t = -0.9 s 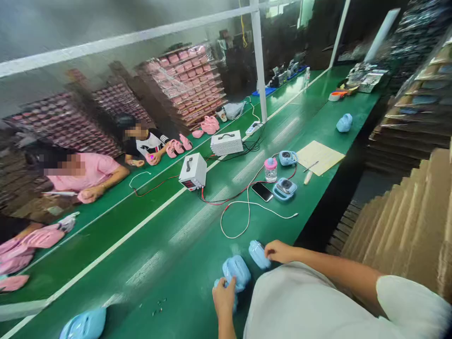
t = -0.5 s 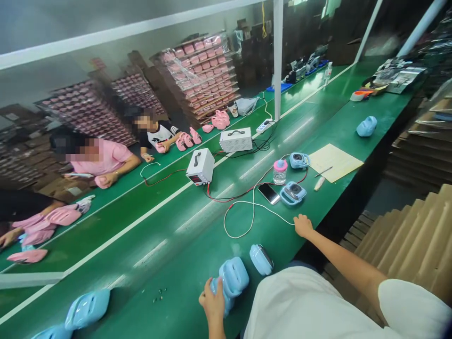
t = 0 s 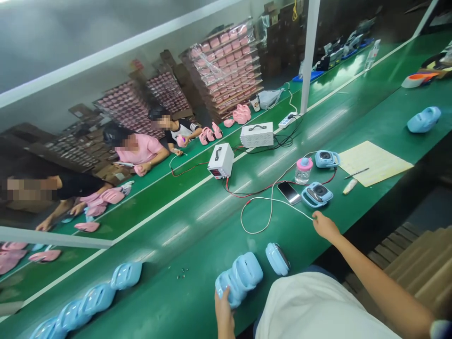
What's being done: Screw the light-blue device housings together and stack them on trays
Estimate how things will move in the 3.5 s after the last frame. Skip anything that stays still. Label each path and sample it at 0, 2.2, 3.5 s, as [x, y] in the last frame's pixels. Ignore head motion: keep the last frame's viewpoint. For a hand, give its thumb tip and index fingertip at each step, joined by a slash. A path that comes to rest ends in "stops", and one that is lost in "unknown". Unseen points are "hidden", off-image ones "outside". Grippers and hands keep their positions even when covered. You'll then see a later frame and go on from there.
white charging cable: [271, 200] [271, 217] [272, 218]
light-blue device housing: [230, 287] hidden [228, 253]
right hand: [315, 220]/[311, 218] [269, 259]/[272, 263] [263, 273]/[266, 278]

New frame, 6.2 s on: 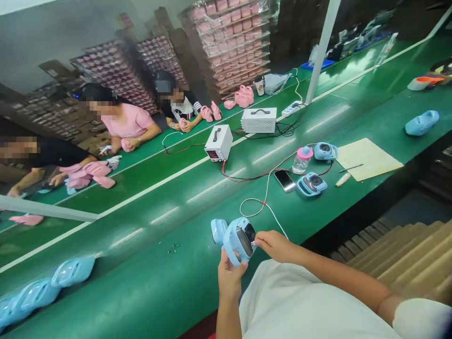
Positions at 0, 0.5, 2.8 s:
light-blue device housing: [239, 241] [247, 261] [254, 265]
left hand: [245, 261]/[239, 258] [235, 258]/[242, 261] [240, 252]/[234, 242]
right hand: [257, 240]/[258, 249] [259, 242]/[262, 249] [261, 263]/[267, 266]

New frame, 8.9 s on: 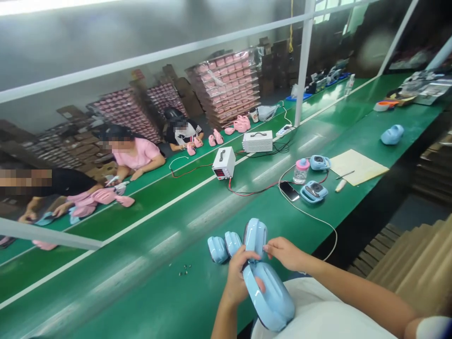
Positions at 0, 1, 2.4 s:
light-blue device housing: [255, 239] [229, 247] [217, 269]
light-blue device housing: [268, 296] [247, 298] [239, 307]
left hand: [263, 290]/[259, 259] [238, 297]/[229, 292] [231, 297]/[222, 307]
right hand: [263, 244]/[271, 258] [256, 283]/[262, 284] [245, 307]/[232, 291]

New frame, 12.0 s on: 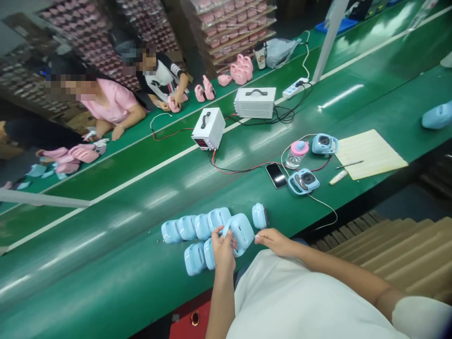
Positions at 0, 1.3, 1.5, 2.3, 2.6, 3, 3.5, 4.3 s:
light-blue device housing: [239, 234] [238, 243] [236, 247] stops
light-blue device housing: [220, 220] [220, 220] [220, 220] [230, 216] [239, 220] [241, 219] [220, 208] [219, 206]
left hand: [231, 229]/[222, 227] [237, 233]/[234, 230] [236, 238]/[232, 234] [226, 217]/[225, 218] [237, 224]/[236, 222] [244, 227]/[240, 224] [221, 206]/[218, 207] [255, 214]/[252, 214]
right hand: [254, 239]/[260, 247] [255, 235]/[258, 236] [262, 230]/[263, 234] [249, 227]/[253, 234] [247, 229]/[252, 236] [249, 229]/[255, 237] [271, 209]/[272, 215] [272, 219]/[277, 227]

